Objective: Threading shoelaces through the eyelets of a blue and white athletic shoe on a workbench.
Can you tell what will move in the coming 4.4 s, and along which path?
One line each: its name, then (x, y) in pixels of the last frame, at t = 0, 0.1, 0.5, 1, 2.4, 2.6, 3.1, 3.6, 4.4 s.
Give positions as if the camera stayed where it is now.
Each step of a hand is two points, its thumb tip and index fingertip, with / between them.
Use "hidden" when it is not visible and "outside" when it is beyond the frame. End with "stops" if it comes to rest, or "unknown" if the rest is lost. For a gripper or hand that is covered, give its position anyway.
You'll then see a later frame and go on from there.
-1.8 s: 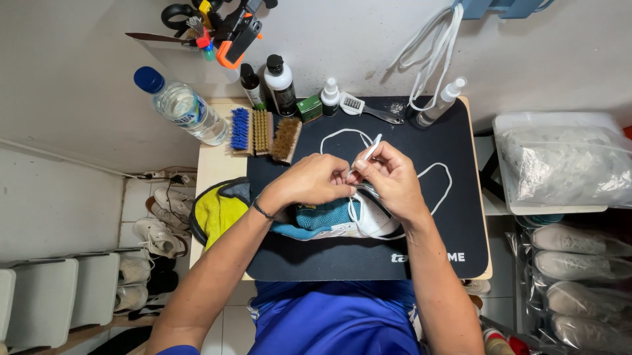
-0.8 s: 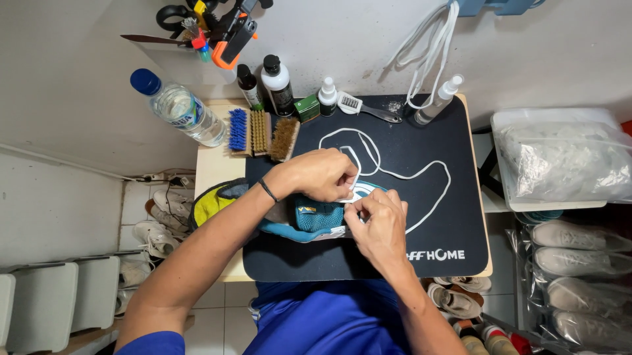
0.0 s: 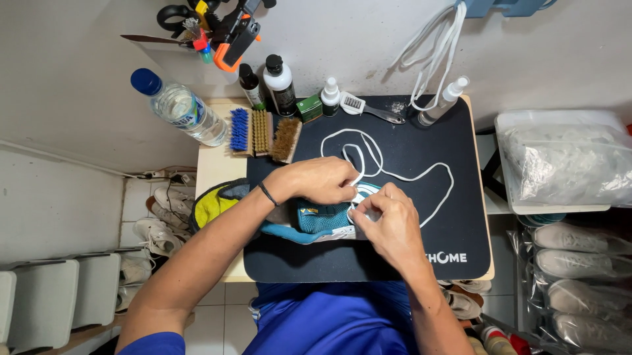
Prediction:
white shoelace: (359, 177) (358, 177) (355, 178) (351, 176) (353, 185) (354, 187) (357, 191) (359, 194) (354, 197)
left hand: (352, 191)/(338, 194) (350, 192)/(338, 191) (343, 197)/(341, 191) (347, 191)/(344, 191) (332, 217)/(326, 198) (329, 199)/(325, 191) (336, 202)/(336, 190) (350, 224)/(346, 218) (341, 217)/(346, 203)
right hand: (353, 214)/(364, 218) (354, 212)/(359, 214) (352, 202)/(356, 202) (349, 197)/(352, 204) (371, 204)/(373, 210) (369, 212)/(371, 215) (365, 232)/(368, 228) (384, 214)/(384, 211) (365, 215)/(366, 221)

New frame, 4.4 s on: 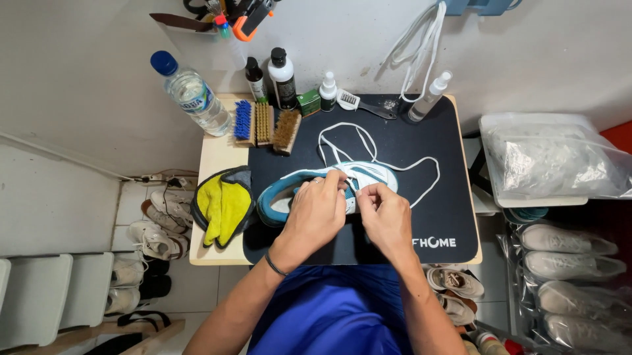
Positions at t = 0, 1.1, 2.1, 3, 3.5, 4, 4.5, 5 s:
white shoelace: (351, 176) (351, 172) (356, 176) (363, 151) (364, 154) (365, 153) (374, 151) (374, 144)
left hand: (339, 192)/(344, 180) (351, 187)/(342, 170) (353, 178)/(347, 159) (366, 175)/(357, 147) (371, 172)/(354, 159) (362, 156)/(349, 146) (371, 144)/(360, 142) (377, 157)/(362, 142)
right hand: (361, 193)/(362, 200) (357, 204)/(359, 201) (355, 199)/(352, 201) (361, 150)/(356, 158) (364, 146)/(359, 157) (372, 143)/(359, 167) (374, 144)/(368, 154) (376, 131)/(367, 139)

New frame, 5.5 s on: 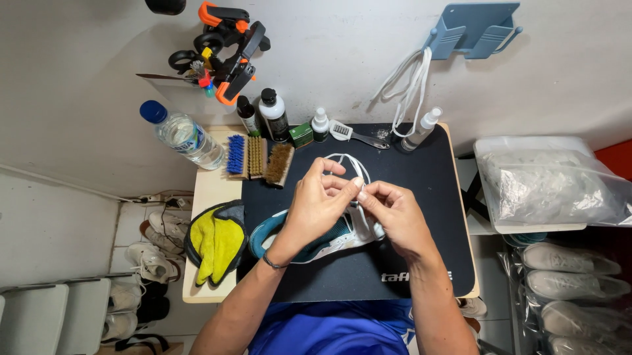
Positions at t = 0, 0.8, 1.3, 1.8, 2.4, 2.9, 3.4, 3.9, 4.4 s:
white shoelace: (359, 187) (352, 184) (372, 185) (371, 184) (357, 183) (362, 188) (356, 188) (367, 187) (357, 192)
left hand: (357, 182)/(341, 172) (351, 179)/(336, 159) (372, 208)/(357, 175) (370, 205)/(358, 174) (352, 181)/(339, 153) (363, 188)/(349, 160) (354, 176)/(339, 149) (365, 192)/(350, 169) (355, 172)/(340, 149)
right hand: (357, 193)/(355, 200) (355, 200)/(354, 206) (373, 166)/(367, 174) (370, 166)/(365, 169) (358, 202)/(353, 202) (358, 195)/(359, 199) (350, 210)/(353, 211) (356, 203)/(361, 207) (351, 220)/(358, 225)

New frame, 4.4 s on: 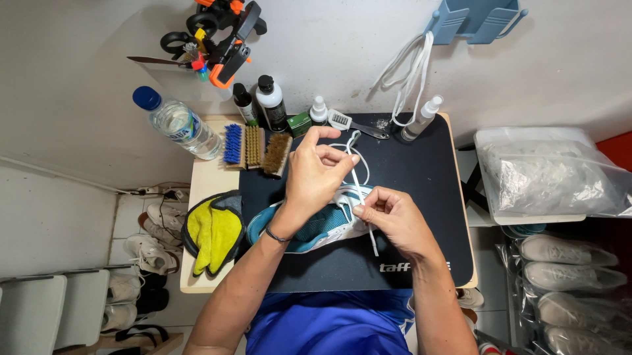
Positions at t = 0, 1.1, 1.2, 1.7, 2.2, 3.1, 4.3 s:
white shoelace: (355, 179) (343, 188) (334, 185) stops
left hand: (353, 159)/(338, 136) (350, 205)/(337, 201) (344, 234)/(340, 216) (343, 236)/(335, 234) (341, 235)/(335, 240) (340, 235)/(335, 243) (340, 240)/(337, 229)
right hand: (349, 208)/(356, 214) (349, 213)/(350, 204) (346, 210)/(346, 205) (344, 211)/(343, 209) (345, 217)/(346, 216) (345, 219)/(347, 217) (352, 229)/(358, 214)

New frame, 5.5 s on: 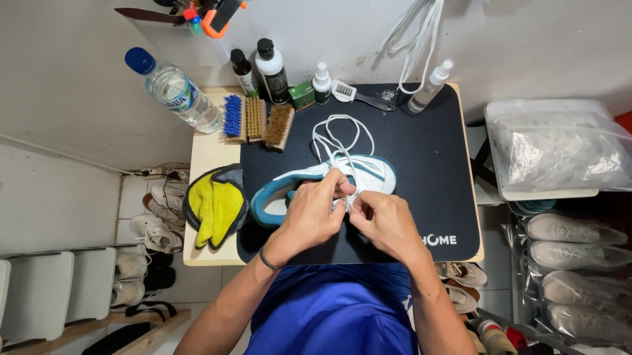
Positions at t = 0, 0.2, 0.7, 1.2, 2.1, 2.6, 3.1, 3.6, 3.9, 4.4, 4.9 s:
white shoelace: (342, 160) (347, 163) (352, 165) (351, 169) (350, 173) (352, 176) (351, 176) (351, 177) (348, 186) stops
right hand: (350, 209)/(361, 218) (359, 237)/(375, 242) (355, 239)/(367, 241) (347, 235)/(359, 238) (412, 161)/(402, 183) (350, 220)/(356, 224) (347, 214)/(354, 218) (350, 212)/(357, 217) (352, 212)/(361, 218) (353, 211)/(360, 219) (351, 217)/(359, 220)

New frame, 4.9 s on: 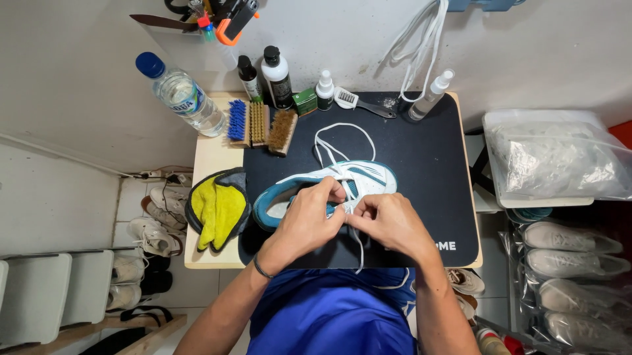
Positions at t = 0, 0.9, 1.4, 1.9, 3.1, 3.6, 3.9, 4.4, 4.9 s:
white shoelace: (350, 192) (351, 191) (350, 190) (350, 188) (335, 151) (335, 152) (341, 160) (344, 166) (346, 163)
left hand: (340, 208)/(340, 199) (321, 200)/(322, 192) (313, 195)/(291, 192) (311, 194)/(300, 184) (342, 171)/(336, 176) (336, 166)/(334, 171) (336, 167)/(333, 172) (341, 159)/(341, 165) (341, 156)/(342, 165)
right hand: (353, 222)/(360, 224) (358, 219)/(367, 222) (357, 218)/(362, 222) (363, 212)/(365, 207) (333, 111)/(334, 99) (362, 123)/(358, 107) (347, 173)/(345, 175) (358, 201)/(362, 200) (354, 179)/(354, 187)

